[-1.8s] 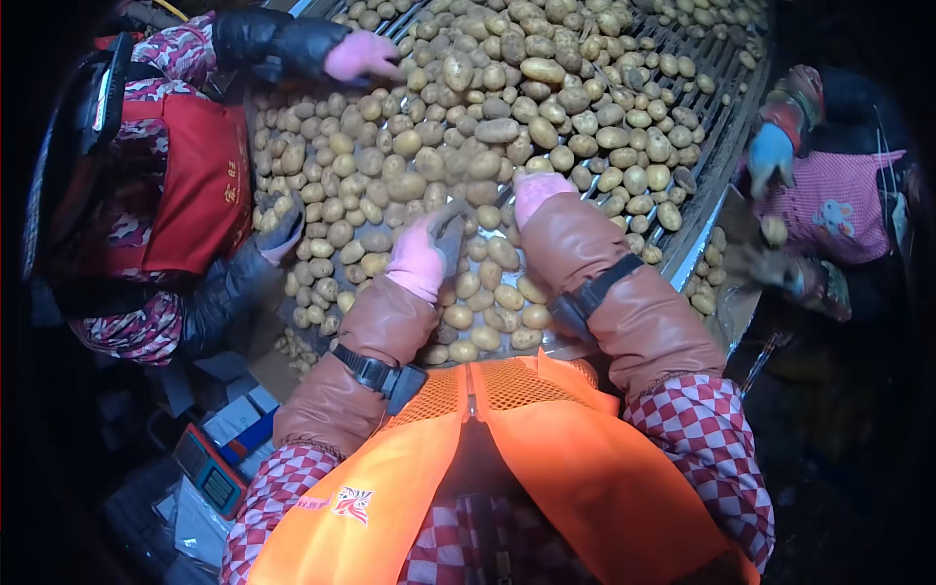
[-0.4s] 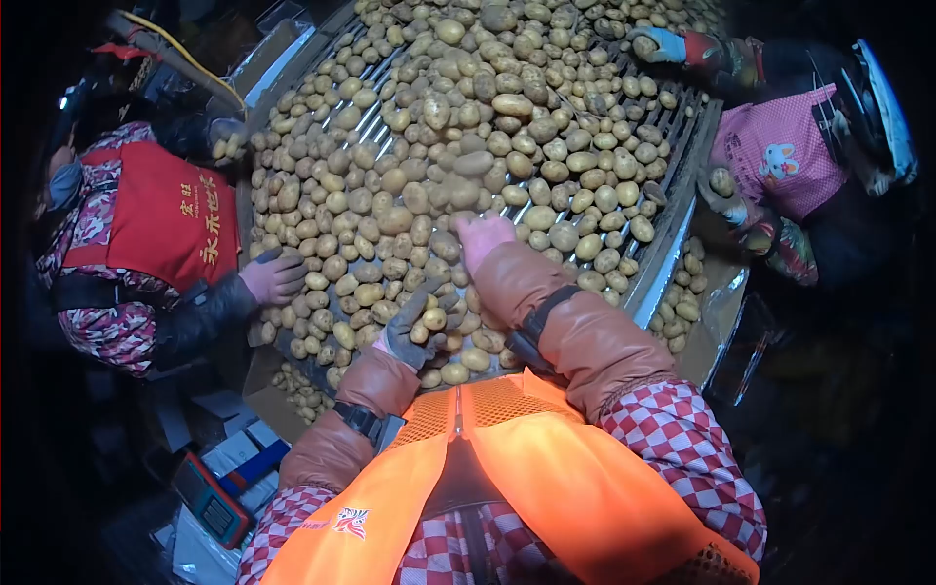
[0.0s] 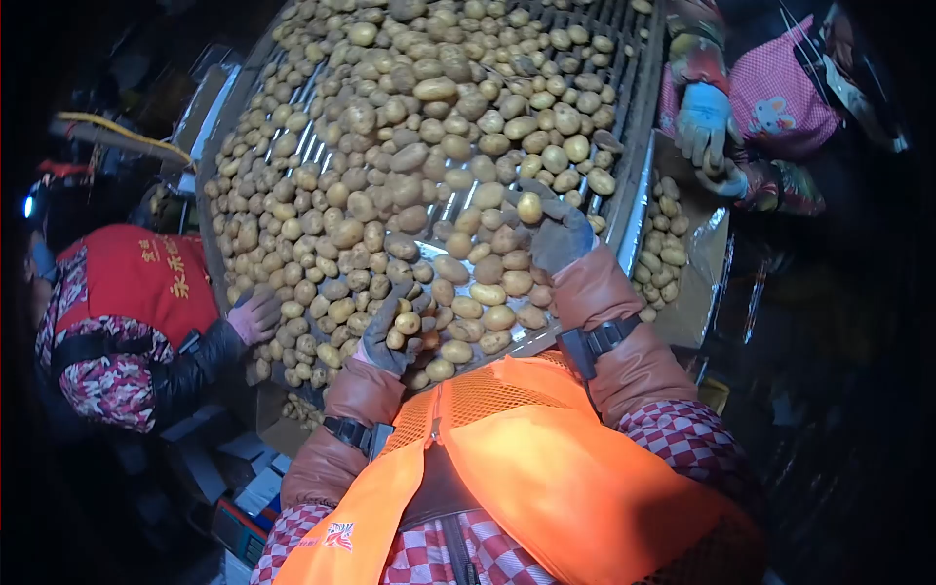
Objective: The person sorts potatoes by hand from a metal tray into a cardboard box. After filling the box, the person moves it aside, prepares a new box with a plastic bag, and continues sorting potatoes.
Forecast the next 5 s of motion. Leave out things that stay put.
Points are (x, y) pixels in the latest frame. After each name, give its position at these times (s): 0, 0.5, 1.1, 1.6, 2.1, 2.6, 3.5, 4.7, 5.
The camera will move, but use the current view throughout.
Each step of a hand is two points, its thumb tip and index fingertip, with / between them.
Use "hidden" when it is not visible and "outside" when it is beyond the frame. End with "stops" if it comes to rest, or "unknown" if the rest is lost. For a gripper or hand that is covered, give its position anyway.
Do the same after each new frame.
round yellow potato: (529, 208) (683, 238) hidden hidden hidden hidden hidden hidden hidden
handful of small potatoes: (404, 326) (437, 328) (423, 331) (401, 338) (376, 304) (375, 290) (353, 312) (368, 320) (379, 326)
left hand: (384, 296)/(413, 283) (436, 293)/(460, 289) (423, 301)/(446, 294) (403, 328)/(412, 303) (350, 270)/(388, 263) (357, 265)/(388, 262) (329, 270)/(362, 262) (343, 292)/(369, 276) (348, 299)/(377, 288)
right hand: (534, 211)/(519, 181) (705, 240)/(681, 220) (734, 362)/(748, 359) (472, 171)/(471, 153) (422, 135)/(421, 125) (376, 129)/(368, 98) (383, 89)/(405, 53) (486, 221)/(489, 184) (436, 175)/(439, 137)

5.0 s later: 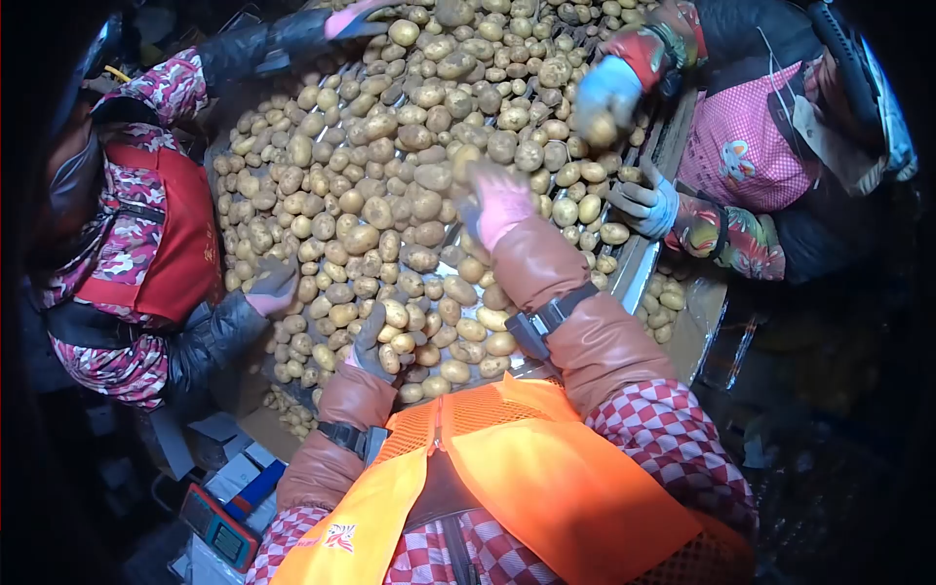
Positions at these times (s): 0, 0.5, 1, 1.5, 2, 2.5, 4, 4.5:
handful of small potatoes: (395, 336) (378, 342) (309, 408) hidden hidden hidden hidden hidden
left hand: (368, 306)/(396, 300) (366, 343)/(376, 319) (299, 402)/(306, 393) (350, 454)/(343, 448) (344, 478)/(345, 473) (334, 456)/(317, 443) (332, 444)/(327, 439) (339, 451)/(339, 449)
right hand: (470, 203)/(477, 168) (464, 265)/(457, 242) (460, 263)/(455, 243) (470, 238)/(467, 225) (382, 371)/(364, 353) (393, 392)/(375, 366) stops

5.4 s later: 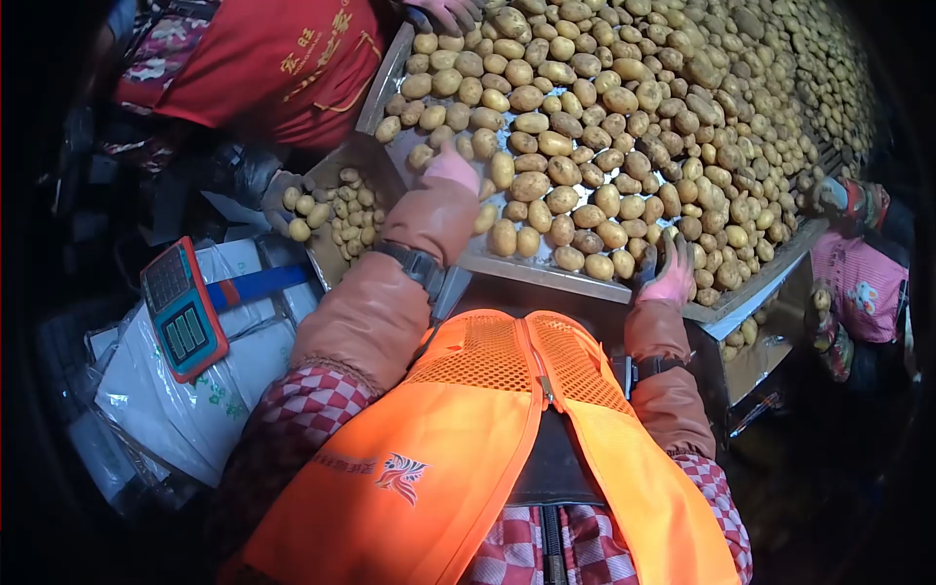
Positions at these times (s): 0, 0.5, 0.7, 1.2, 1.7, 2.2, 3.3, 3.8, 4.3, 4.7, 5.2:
left hand: (459, 168)/(446, 141) (413, 202)/(398, 165) (497, 227)/(518, 193) (561, 231)/(581, 208) (571, 228)/(589, 196) (583, 202)/(584, 167) (395, 279)/(407, 273) (405, 269)/(412, 264) (388, 316)/(379, 308) (366, 263)/(366, 251) (463, 105)/(463, 91)

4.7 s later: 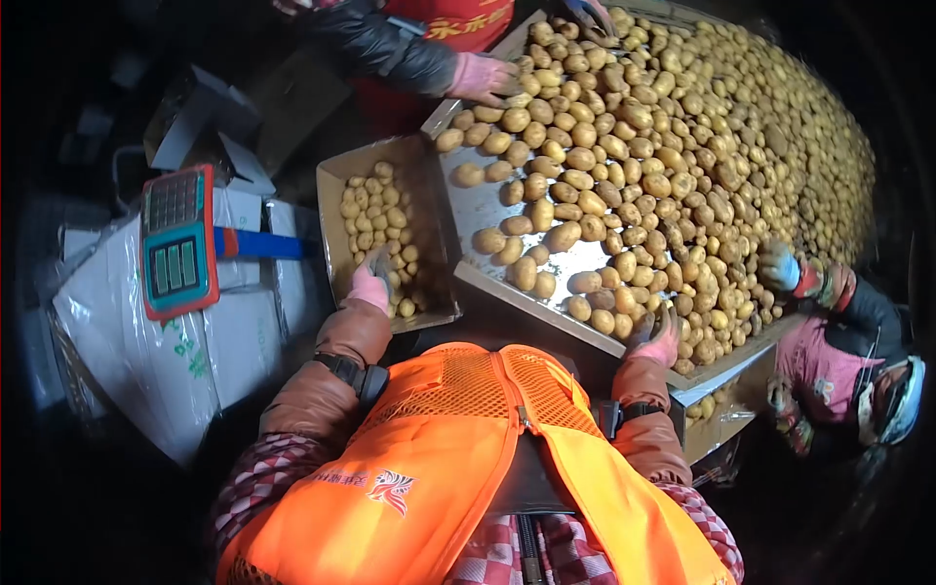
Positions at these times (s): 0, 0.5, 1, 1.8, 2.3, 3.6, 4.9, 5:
left hand: (384, 260)/(387, 248) (535, 144)/(536, 132) (551, 141)/(531, 125) (565, 153)/(548, 129) (543, 168)/(545, 154) (634, 279)/(633, 272) (618, 172)/(613, 163) (627, 175)/(623, 162)
right hand: (649, 316)/(664, 305) (649, 316)/(667, 302) (652, 316)/(670, 303) (652, 316)/(671, 303) (650, 316)/(668, 303) (658, 277)/(668, 248) (679, 223)/(677, 210) (681, 222)/(677, 207)

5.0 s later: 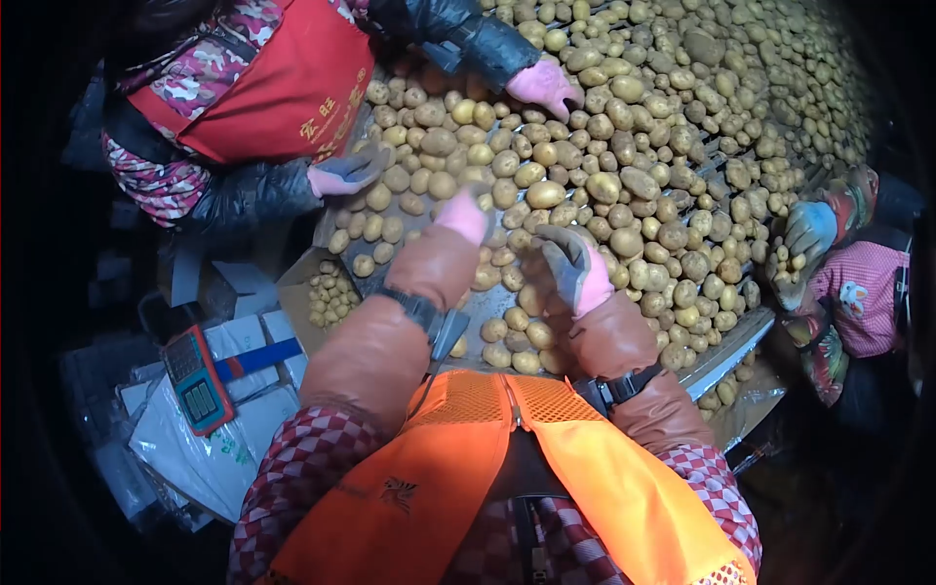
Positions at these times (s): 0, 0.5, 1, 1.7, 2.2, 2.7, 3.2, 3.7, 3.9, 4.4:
small yellow potatoes: hidden (587, 260) (636, 149) (652, 258) (626, 223) (599, 190) hidden hidden hidden hidden
left hand: (488, 208)/(484, 193) (567, 188)/(561, 159) (525, 267)/(531, 246) (522, 266)/(530, 240) (537, 244)/(541, 231) (516, 229)/(523, 252) (529, 255)/(539, 263) (546, 257)/(557, 253) (535, 241)/(545, 222) (485, 243)/(501, 239)
right hand: (546, 246)/(542, 226) (592, 238)/(575, 233) (652, 131)/(656, 119) (666, 226)/(651, 216) (584, 210)/(593, 177) (599, 227)/(591, 201) (713, 178)/(710, 164) unknown

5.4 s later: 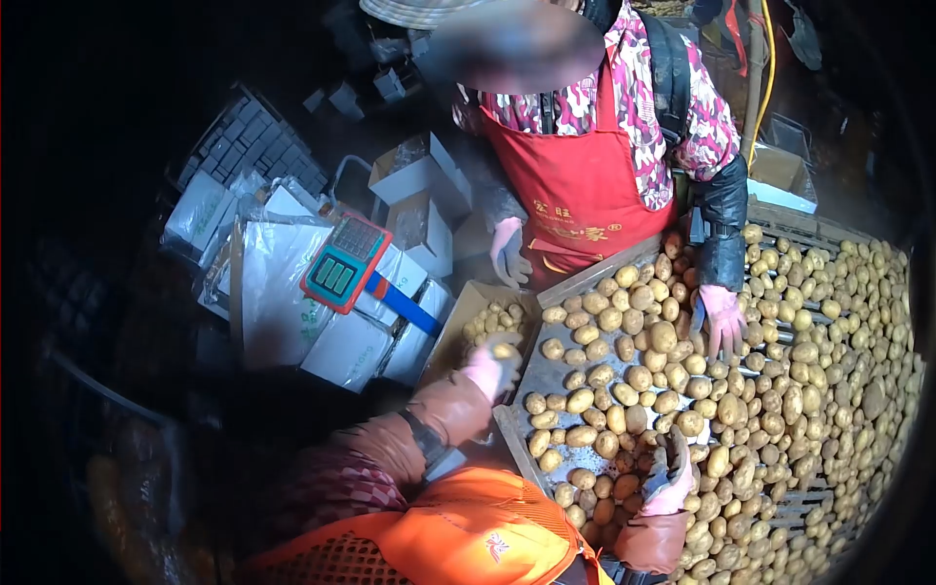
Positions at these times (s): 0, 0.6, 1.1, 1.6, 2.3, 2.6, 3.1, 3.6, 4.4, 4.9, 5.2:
large oval potato: hidden hidden hidden hidden hidden hidden (669, 474) (662, 481) (637, 466) (619, 474) hidden
left hand: (522, 358)/(521, 346) (629, 412)/(656, 394) (726, 424)/(742, 391) (704, 362)/(704, 330) (711, 379)/(719, 366) (688, 401)/(696, 408) (630, 393)/(647, 390) (549, 418)/(556, 391) (545, 424)/(555, 400) (539, 435)/(558, 420) (538, 434)/(558, 422)
right hand: (661, 452)/(674, 429) (667, 459)/(677, 438) (686, 458)/(696, 444) (690, 459)/(690, 449) (702, 440)/(688, 436) (694, 458)/(697, 445) (686, 468)/(681, 435) (691, 474)/(678, 444) (679, 474)/(655, 447) (642, 459)/(630, 452) (682, 429)/(698, 425)

